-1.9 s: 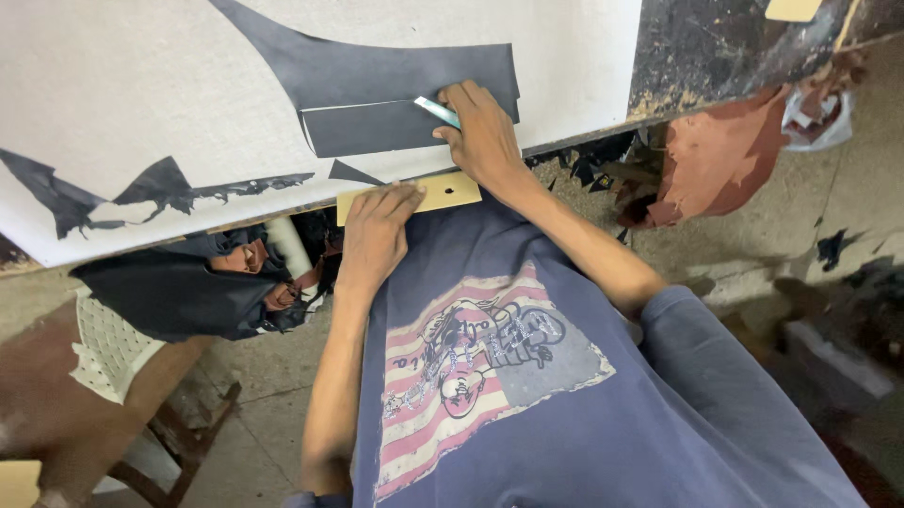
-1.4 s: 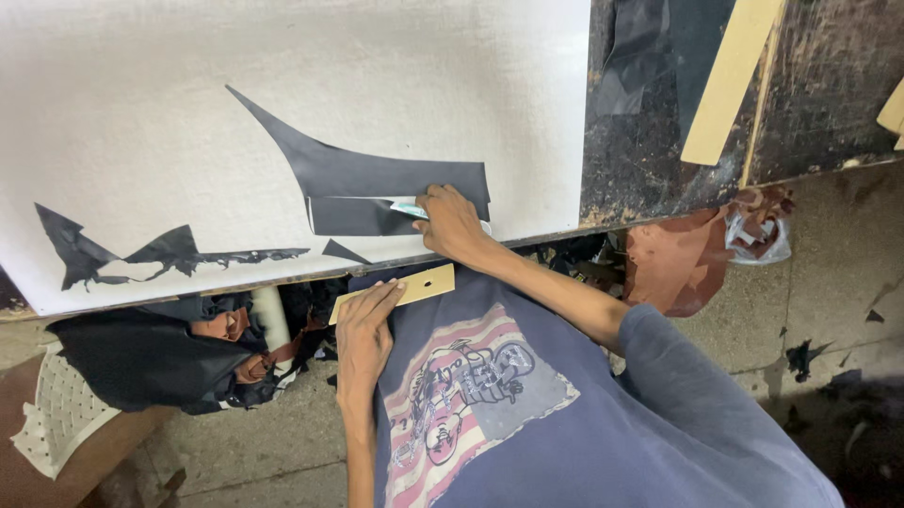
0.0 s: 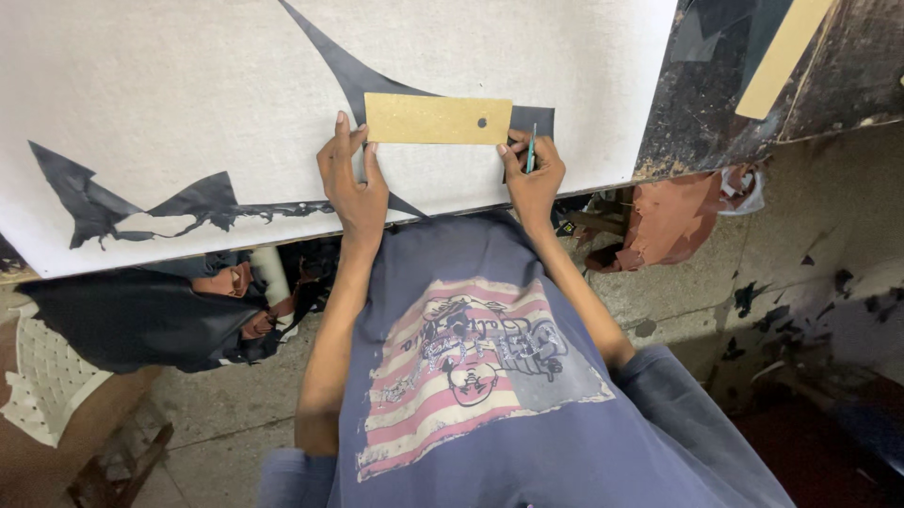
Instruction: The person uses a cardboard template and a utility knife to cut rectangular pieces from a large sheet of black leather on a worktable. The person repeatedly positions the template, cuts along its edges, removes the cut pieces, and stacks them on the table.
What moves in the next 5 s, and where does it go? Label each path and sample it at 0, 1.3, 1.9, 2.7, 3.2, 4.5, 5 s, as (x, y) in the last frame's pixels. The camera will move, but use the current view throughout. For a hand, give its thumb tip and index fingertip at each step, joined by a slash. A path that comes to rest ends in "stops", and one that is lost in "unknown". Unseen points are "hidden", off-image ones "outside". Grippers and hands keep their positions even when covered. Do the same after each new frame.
short rectangular cardboard template with hole: (438, 120) (541, 118) (485, 94) (441, 145) (448, 178) (440, 169) (495, 182)
teal utility knife: (531, 150) (472, 36) (468, 71) (528, 152) (538, 208) hidden (545, 141)
black leather offcut with curved pointed tail: (353, 82) (353, 82) (353, 82) (353, 82) (353, 82) (415, 135) hidden
left hand: (372, 149)/(343, 116) (507, 185)/(486, 124) (510, 181)/(487, 129) (503, 194)/(519, 144) (511, 230)/(529, 188) (473, 183)/(467, 178) (472, 204)/(468, 203)
right hand: (500, 147)/(510, 147) (437, 124)/(404, 132) (446, 90)/(429, 74) (543, 154)/(549, 136) (568, 226)/(567, 210) unknown

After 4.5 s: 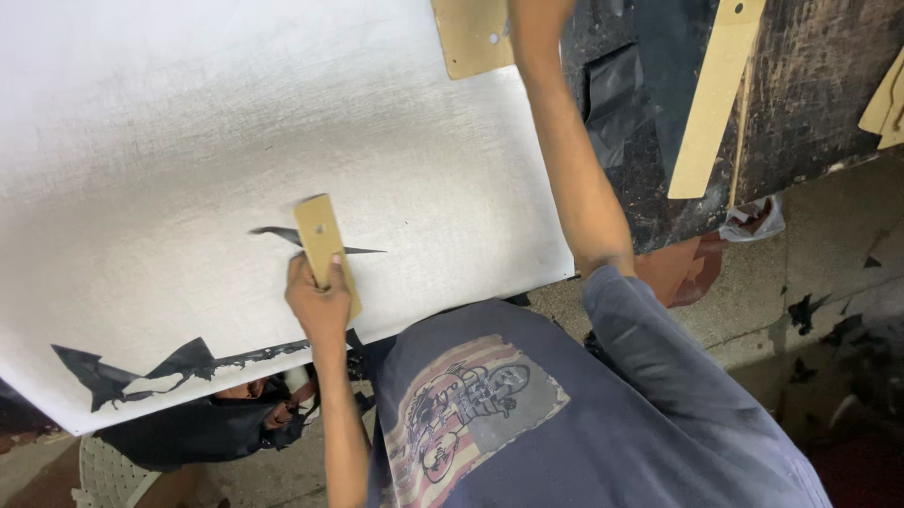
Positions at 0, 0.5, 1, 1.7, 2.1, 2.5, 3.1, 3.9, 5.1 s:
short rectangular cardboard template with hole: (326, 254) (393, 256) (582, 27) stops
teal utility knife: hidden (432, 213) (551, 126) (604, 117) stops
thin ragged black leather scrap: (184, 361) (184, 361) (166, 342) hidden hidden hidden hidden hidden hidden
jagged black leather piece with square tab: hidden hidden outside outside outside (293, 250) (333, 220) (377, 195) (323, 232)
left hand: (337, 263)/(334, 259) (351, 279)/(351, 279) (150, 353)/(135, 361) (62, 331)/(19, 332) (42, 323)/(14, 312) (258, 321)/(241, 300) (252, 277)/(206, 264) (334, 255)/(323, 228) (389, 322)/(375, 281)

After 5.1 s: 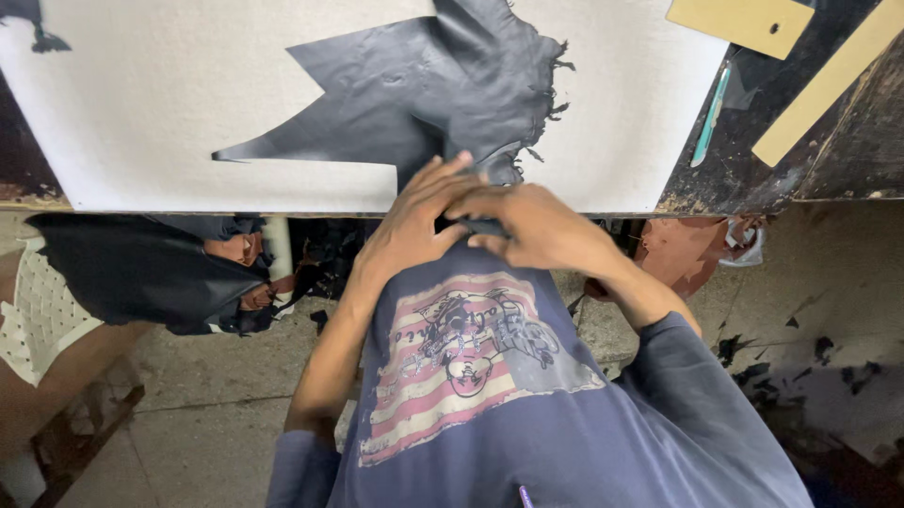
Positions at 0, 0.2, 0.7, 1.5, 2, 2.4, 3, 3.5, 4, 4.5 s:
black leather strip: (473, 212) (479, 183) (443, 112) (446, 116) (459, 142) (466, 140) (615, 102) (523, 53) (495, 67) (506, 138)
large black leather piece: hidden hidden hidden hidden outside outside outside (400, 48) (403, 26) (292, 8)
left hand: (461, 225)/(464, 178) (437, 206)/(428, 186) (356, 135)/(348, 118) (344, 121)/(340, 117) outside unknown
right hand: (481, 233)/(463, 202) (520, 167)/(513, 153) (519, 93)/(530, 82) (510, 110)/(543, 82) (520, 118)/(546, 104) (527, 112)/(544, 111) (662, 75)/(670, 68) (528, 112)/(559, 84) (488, 131)/(494, 122) (545, 125)/(549, 153)

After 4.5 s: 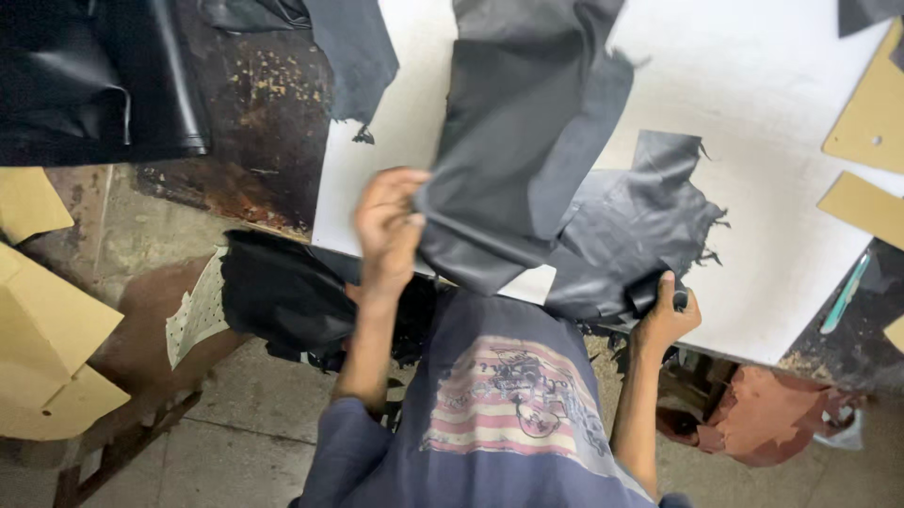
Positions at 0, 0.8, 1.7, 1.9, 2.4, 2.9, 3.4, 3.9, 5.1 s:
black leather strip: (621, 268) (613, 271) (613, 260) (612, 255) (652, 291) (650, 272) (664, 246) (815, 389) (656, 269)
large black leather piece: (516, 141) (256, 139) stops
long ragged black leather piece: hidden outside (448, 32) (423, 68) (523, 111) (538, 164) (595, 168) (616, 286) (552, 203)
left hand: (411, 224)/(413, 204) outside (539, 96)/(525, 92) (507, 148)/(496, 141) (656, 242)/(649, 215) (466, 210)/(473, 190) (564, 178)/(559, 165) (491, 244)/(518, 225) (423, 176)/(421, 173)
right hand: (662, 270)/(657, 294) (656, 281)/(655, 311) (657, 274)/(658, 303) (657, 270)/(658, 299) (673, 276)/(671, 304) (661, 257)/(669, 252) (693, 228)/(698, 223) (891, 304)/(880, 290) (647, 209)/(644, 225)

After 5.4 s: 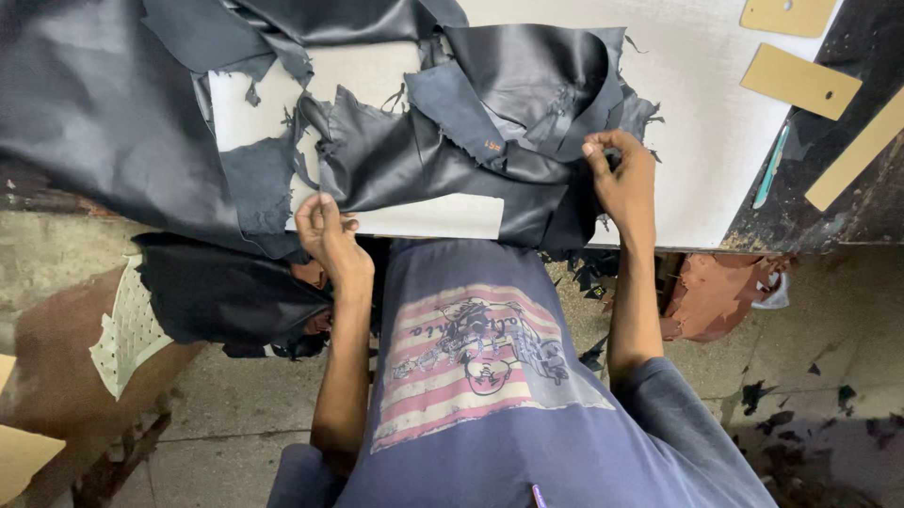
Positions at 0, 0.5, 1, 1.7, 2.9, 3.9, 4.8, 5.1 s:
black leather strip: (576, 205) (516, 197) (523, 209) (485, 154) (404, 89) (585, 226) (550, 183) (543, 167)
large black leather piece: (106, 120) (106, 120) (106, 120) (106, 120) hidden (13, 10) outside outside
long ragged black leather piece: (452, 134) (442, 123) (432, 127) (396, 138) (390, 184) stops
pointed black leather piece: hidden hidden hidden hidden (76, 137) (409, 86) (515, 97) (521, 93)
left hand: (326, 199)/(322, 199) (344, 184)/(335, 176) (322, 161)/(311, 166) (305, 162)/(294, 163) unknown
right hand: (581, 148)/(586, 142) (522, 121)/(532, 65) (532, 192)/(539, 165) (528, 175)/(526, 169) (373, 93)/(393, 85) (606, 202)/(615, 200) (579, 175)/(587, 185) (558, 177)/(570, 184)

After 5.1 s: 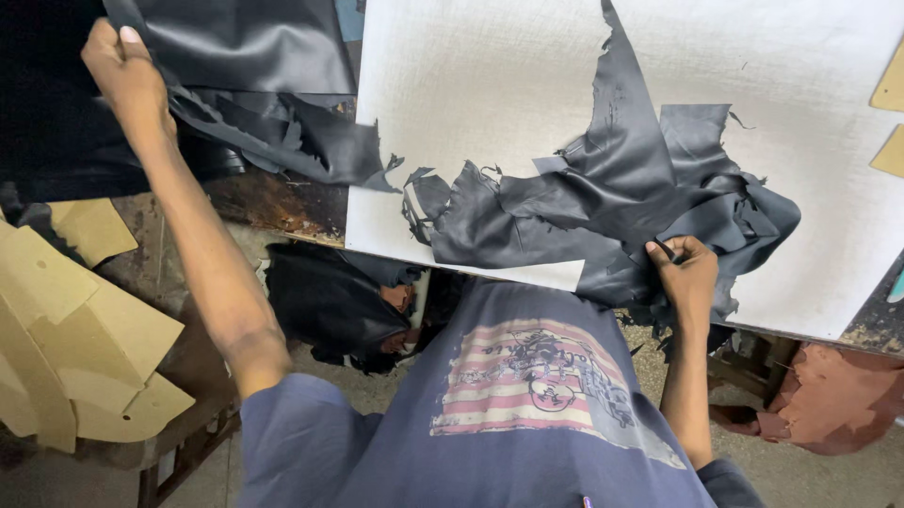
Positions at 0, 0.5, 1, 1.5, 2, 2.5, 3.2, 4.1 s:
jagged black leather piece with square tab: (692, 148) (692, 148) (692, 148) (692, 148) (662, 242) (637, 284) (523, 123) hidden
black leather strip: (636, 233) (624, 240) (655, 256) hidden hidden hidden hidden hidden
large black leather piece: (233, 63) (223, 68) (295, 170) (295, 170) (295, 170) (295, 170) (295, 170) hidden
long ragged black leather piece: (494, 226) (494, 226) (494, 226) (496, 232) (489, 247) (489, 213) (484, 224) (622, 131)
pointed black leather piece: (636, 169) (630, 169) (682, 153) (629, 220) (706, 195) (706, 195) (706, 195) hidden
left hand: (128, 25)/(138, 46) (134, 17)/(134, 15) (416, 137)/(421, 117) (548, 265)/(548, 242) (530, 240)/(539, 225) (427, 220)/(436, 215) (449, 263)/(445, 241) (488, 183)/(512, 164)
right hand: (651, 244)/(662, 252) (643, 247)/(658, 254) (641, 218)/(654, 227) (681, 159)/(690, 164) (730, 229)/(762, 231) (691, 293)/(684, 286) (518, 117)/(536, 56) unknown

